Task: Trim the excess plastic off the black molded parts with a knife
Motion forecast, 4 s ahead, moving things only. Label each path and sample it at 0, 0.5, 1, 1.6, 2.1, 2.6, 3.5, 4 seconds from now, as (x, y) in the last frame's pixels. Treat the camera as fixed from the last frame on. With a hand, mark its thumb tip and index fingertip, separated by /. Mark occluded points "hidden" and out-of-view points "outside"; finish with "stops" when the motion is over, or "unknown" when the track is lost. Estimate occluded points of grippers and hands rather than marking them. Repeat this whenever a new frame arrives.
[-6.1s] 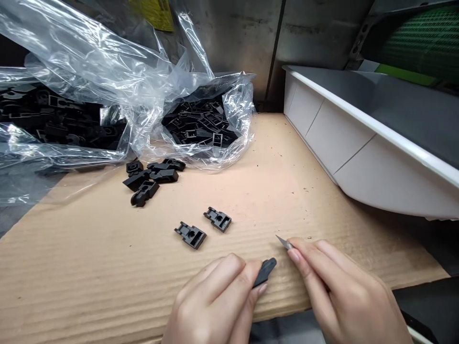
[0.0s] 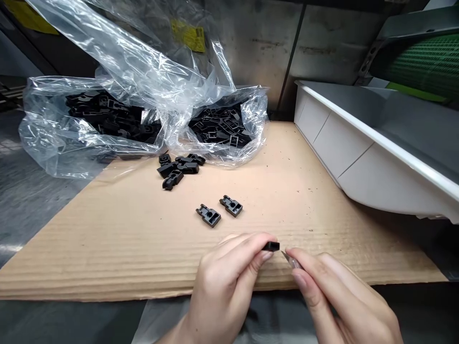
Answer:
black molded part with rectangular loop: (270, 247) (274, 255) (275, 253) (266, 261) (268, 269) (270, 264) (272, 269) (268, 268)
white-handled craft knife: hidden (297, 251) (287, 261) (311, 258) (292, 262) (289, 278) (294, 276) (308, 270)
left hand: (262, 252)/(280, 246) (267, 259)/(287, 262) (264, 256)/(283, 258) (277, 272)/(286, 252) (277, 271)/(290, 271) (277, 267)/(287, 269) (279, 271)/(289, 273) (277, 276)/(287, 274)

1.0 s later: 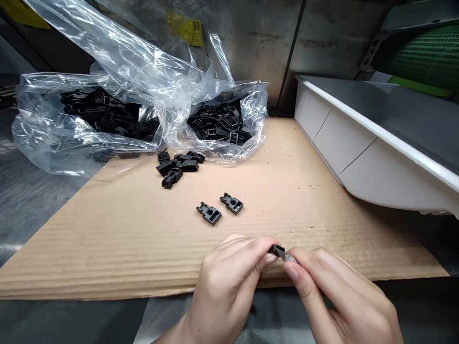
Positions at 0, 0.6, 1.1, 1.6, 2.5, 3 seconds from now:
black molded part with rectangular loop: (276, 250) (267, 259) (270, 266) (271, 262) (273, 266) (269, 265)
white-handled craft knife: (288, 258) (313, 255) (293, 259) (291, 275) (295, 273) (310, 267)
left hand: (265, 254)/(285, 256) (278, 269)/(288, 249) (278, 269)/(292, 268) (278, 264)/(289, 267) (281, 269)/(291, 270) (278, 273)/(289, 271)
right hand: (293, 274)/(285, 267) (310, 269)/(298, 254) (298, 278)/(287, 269) (294, 287)/(286, 285) (300, 282)/(287, 282) (320, 284)/(301, 285)

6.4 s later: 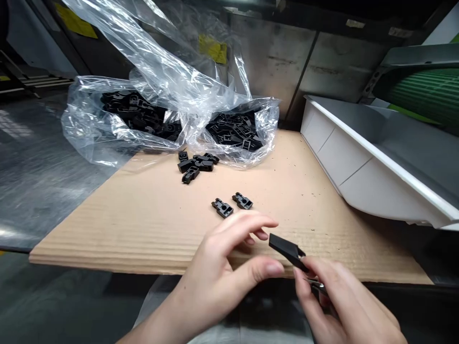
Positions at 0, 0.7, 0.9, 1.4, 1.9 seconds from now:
black molded part with rectangular loop: (288, 251) (275, 246) (274, 246) (281, 247) (280, 247)
white-handled craft knife: (316, 284) (320, 254) (311, 259) (319, 260) (322, 258)
left hand: (280, 256)/(281, 236) (278, 252)/(281, 241) (277, 251)/(282, 244) (276, 247)/(284, 242) (277, 246)/(284, 242)
right hand: (302, 273)/(302, 265) (325, 271)/(313, 246) (330, 278)/(308, 256) (319, 268)/(297, 251) (316, 266)/(297, 248)

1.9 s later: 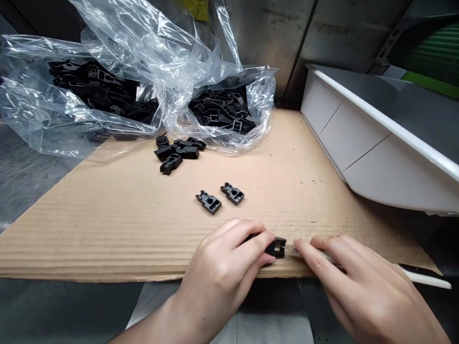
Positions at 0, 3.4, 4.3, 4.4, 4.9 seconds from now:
black molded clip with forked end: (232, 193) (255, 257) (257, 258) (257, 257) (259, 262)
white-handled craft knife: (323, 256) (272, 266) (274, 254) (274, 255) (275, 263)
left hand: (270, 246)/(279, 241) (253, 259)/(266, 261) (253, 262)/(275, 253) (253, 262)/(274, 252) (249, 260)/(270, 254)
right hand: (315, 266)/(294, 244) (279, 270)/(271, 266) (280, 263)/(268, 279) (279, 263)/(269, 282) (280, 271)/(276, 295)

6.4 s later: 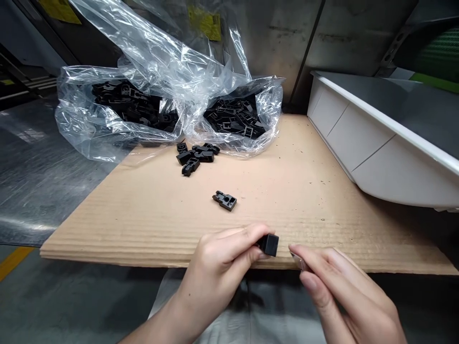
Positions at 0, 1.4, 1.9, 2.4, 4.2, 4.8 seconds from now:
black molded clip with forked end: (268, 244) (268, 250) (271, 251) (270, 252) (270, 242) (272, 248)
white-handled craft knife: (299, 261) (302, 243) (291, 259) (288, 258) hidden (289, 255)
left hand: (257, 245)/(274, 235) (262, 249)/(274, 240) (266, 250)/(276, 245) (263, 258)/(274, 245) (264, 250)/(287, 235) (263, 251)/(292, 241)
right hand: (300, 280)/(289, 256) (295, 255)/(286, 239) (295, 266)/(283, 265) (293, 261)/(286, 260) unknown

